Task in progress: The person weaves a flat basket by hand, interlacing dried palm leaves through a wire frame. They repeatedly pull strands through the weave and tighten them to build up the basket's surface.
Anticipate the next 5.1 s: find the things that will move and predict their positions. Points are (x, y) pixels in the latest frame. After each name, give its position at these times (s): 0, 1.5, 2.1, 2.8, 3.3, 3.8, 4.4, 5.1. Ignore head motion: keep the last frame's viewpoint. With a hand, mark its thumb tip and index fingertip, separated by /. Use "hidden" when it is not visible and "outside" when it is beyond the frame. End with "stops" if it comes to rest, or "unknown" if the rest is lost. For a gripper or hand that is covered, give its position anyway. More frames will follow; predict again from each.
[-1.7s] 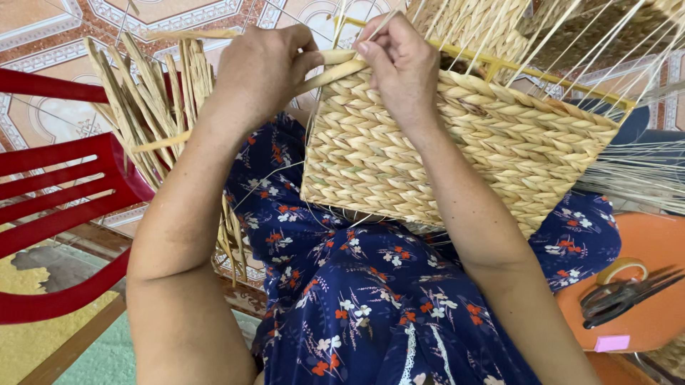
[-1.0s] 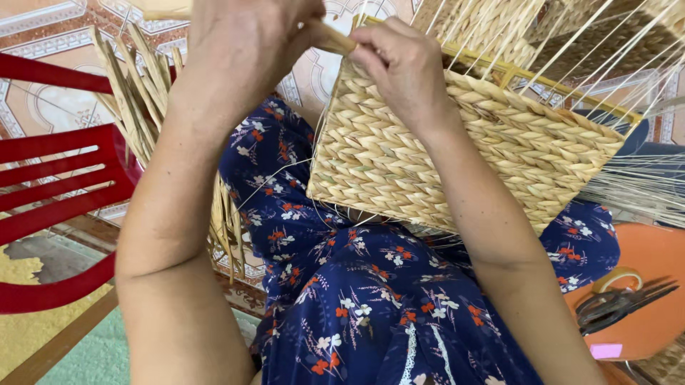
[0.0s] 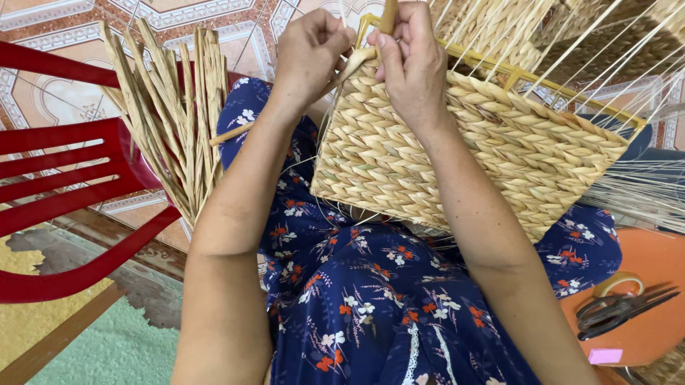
dried palm leaf strand: (284, 110) (329, 94) (329, 94) (329, 94) (329, 94) (242, 7) (315, 18) (387, 28)
dried palm leaf strand: (389, 16) (429, 22) (339, 9) (330, 16) (349, 4) (339, 2) outside (355, 7)
left hand: (352, 29)/(345, 39) (322, 26)/(338, 27) outside outside (351, 96)/(326, 66) (349, 51)/(340, 41) (345, 38)/(347, 38) (370, 45)/(368, 24)
right hand: (384, 33)/(391, 16) (420, 48)/(404, 38) (424, 54)/(421, 43) (361, 49)/(361, 20) (348, 19)/(351, 8) (344, 26)/(343, 8) (350, 24)/(342, 8) (406, 28)/(404, 20)

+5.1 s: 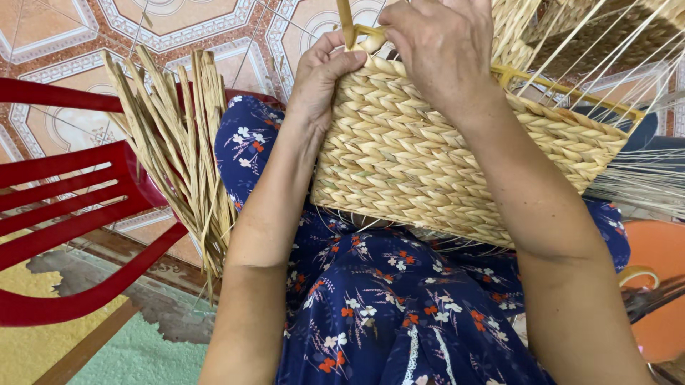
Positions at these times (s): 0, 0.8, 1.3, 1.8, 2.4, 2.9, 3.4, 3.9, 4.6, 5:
dried palm leaf strand: (370, 42) (366, 53) (371, 53) (376, 52) (381, 125) (410, 107) (410, 107) (452, 51) (468, 31) (435, 66)
dried palm leaf strand: (346, 21) (345, 11) (347, 12) (311, 13) (439, 22) (377, 13) (410, 66) (376, 24) (393, 71) (431, 90)
left hand: (362, 56)/(359, 36) (350, 39)/(345, 32) (354, 37)/(341, 24) (342, 39)/(334, 44) (364, 47)/(376, 26) (370, 34)/(367, 28) (381, 30)/(379, 33) (381, 38)/(382, 44) (392, 42)/(389, 40) (400, 52)/(400, 44)
right hand: (393, 38)/(390, 31) (381, 41)/(381, 39) (375, 47)/(377, 44) (372, 65)/(391, 37) (388, 121)/(386, 118) (390, 37)/(389, 38) (433, 77)/(446, 72) (433, 54)/(426, 57) (411, 51)/(406, 54) (442, 74)/(454, 67)

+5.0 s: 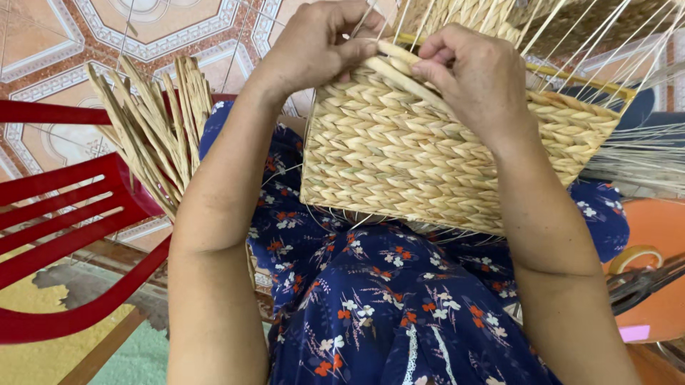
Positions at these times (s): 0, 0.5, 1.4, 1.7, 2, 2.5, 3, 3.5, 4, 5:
dried palm leaf strand: (405, 57) (411, 63) (416, 92) (416, 92) (416, 92) (418, 97) (428, 30) (437, 58) (433, 71) (434, 96)
dried palm leaf strand: (407, 83) (407, 83) (385, 17) (403, 56) (415, 73) (398, 58) (437, 102) (437, 102) (437, 102) (420, 26)
left hand: (371, 44)/(371, 36) (367, 30)/(357, 13) (377, 39)/(379, 33) (388, 47)/(385, 41) (389, 50)/(393, 50) (384, 32)/(385, 19) (398, 47)/(390, 44) (399, 45)/(399, 41) (396, 25)/(398, 19) (409, 52)/(416, 36)
right hand: (416, 65)/(427, 56) (423, 76)/(441, 70) (408, 27)/(402, 21) (411, 58)/(415, 52) (430, 84)/(447, 79) (424, 100)/(416, 81) (434, 39)/(424, 14) (434, 61)/(446, 48) (448, 74)/(462, 78) (448, 33)/(441, 20)

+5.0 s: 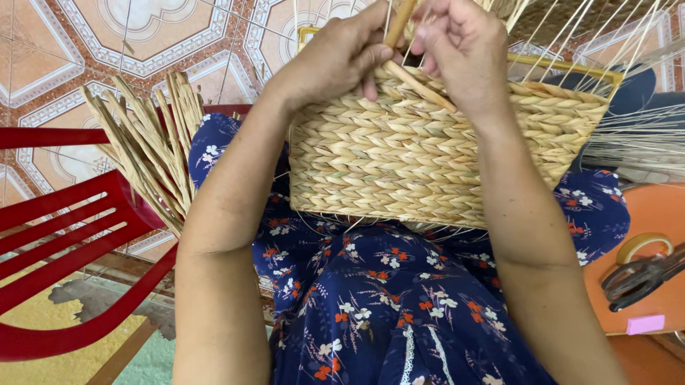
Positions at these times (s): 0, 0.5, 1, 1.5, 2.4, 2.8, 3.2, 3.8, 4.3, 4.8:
woven basket with yellow wire frame: (441, 134) (438, 135) (439, 134) (440, 136) (437, 131) (436, 131) (433, 131) (429, 123) (426, 119) (419, 129)
dried palm leaf strand: (420, 87) (420, 87) (420, 87) (432, 71) (438, 59) (427, 63) (438, 62) (428, 58) stops
dried palm leaf strand: (400, 21) (438, 56) (430, 73) (431, 76) (433, 83) (424, 76) (433, 81) stops
left hand: (391, 48)/(397, 32) (403, 51)/(403, 46) (393, 35)/(398, 33) (405, 57)/(411, 46) (417, 56)/(419, 53) (377, 26)/(381, 13) (292, 46)/(305, 37) (304, 47)/(323, 50) (304, 54)/(320, 50) (305, 63)/(301, 54)
right hand: (430, 26)/(421, 13) (439, 65)/(455, 43) (455, 80)/(469, 81) (445, 74)/(446, 68) (437, 64)/(449, 56) (444, 69)/(449, 71) (470, 79)/(465, 69) (530, 112)/(561, 89) (529, 116)/(561, 89) (531, 118)/(562, 90)

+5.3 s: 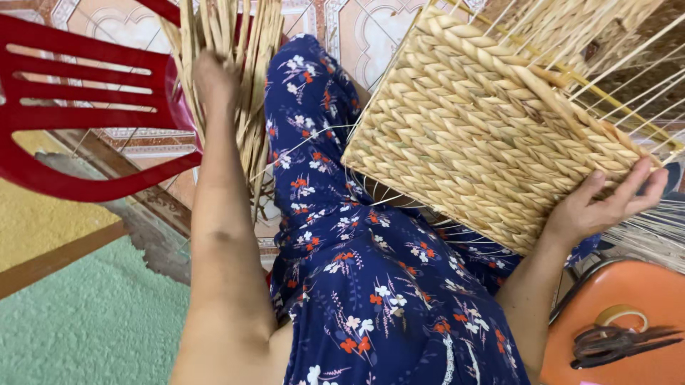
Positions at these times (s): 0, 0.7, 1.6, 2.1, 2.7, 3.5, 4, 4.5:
woven basket with yellow wire frame: (498, 134) (510, 147) (513, 150) (518, 153) (515, 152) stops
dried palm leaf strand: (548, 77) (548, 77) (532, 84) (526, 79) hidden hidden hidden hidden
dried palm leaf strand: (551, 101) (551, 101) (551, 101) (527, 104) (547, 89) (574, 68) (563, 85) (552, 101)
long dried palm leaf strand: (219, 59) outside (528, 111) (681, 184) (679, 185) (666, 213) (568, 186) (552, 186)
left hand: (224, 60)/(226, 56) (249, 6)/outside (521, 72)/(525, 61) (515, 80)/(510, 74) (517, 84)/(510, 76) (543, 75)/(531, 74) (546, 65)/(541, 63) (561, 67)/(560, 69)
right hand: (601, 172)/(646, 162) (631, 168)/(663, 151) (647, 183)/(650, 182) (548, 86)/(551, 84) (516, 84)/(527, 83) (636, 94)/(633, 84) (560, 79)/(551, 83) (570, 108)/(578, 111)

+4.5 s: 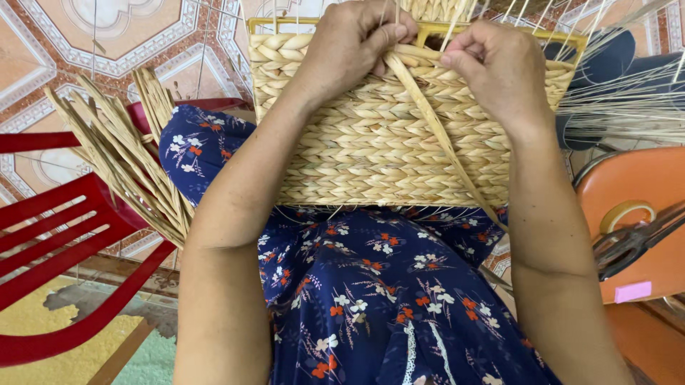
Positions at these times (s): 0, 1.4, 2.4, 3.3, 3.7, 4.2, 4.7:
woven basket with yellow wire frame: (407, 120) (395, 102) (399, 119) (409, 120) stops
dried palm leaf strand: (423, 53) (432, 39) (432, 39) (432, 39) (432, 39) (432, 39) hidden
long dried palm leaf strand: (444, 141) (437, 141) (437, 141) (437, 141) (437, 141) (416, 96) (433, 39)
long dried palm leaf strand: hidden (130, 129) (531, 104) (571, 110) (572, 86) (559, 112) (579, 153)
left hand: (405, 22)/(409, 23) (158, 141)/(156, 142) (394, 99)/(394, 78) (396, 61)/(382, 58) (398, 62)/(383, 61) (399, 33)/(396, 20) (417, 41)/(404, 39)
right hand: (443, 51)/(452, 51) (470, 99)/(467, 93) (637, 108)/(622, 109) (419, 47)/(422, 39) (404, 47)/(412, 45) (407, 102)/(427, 74) (438, 50)/(433, 45)

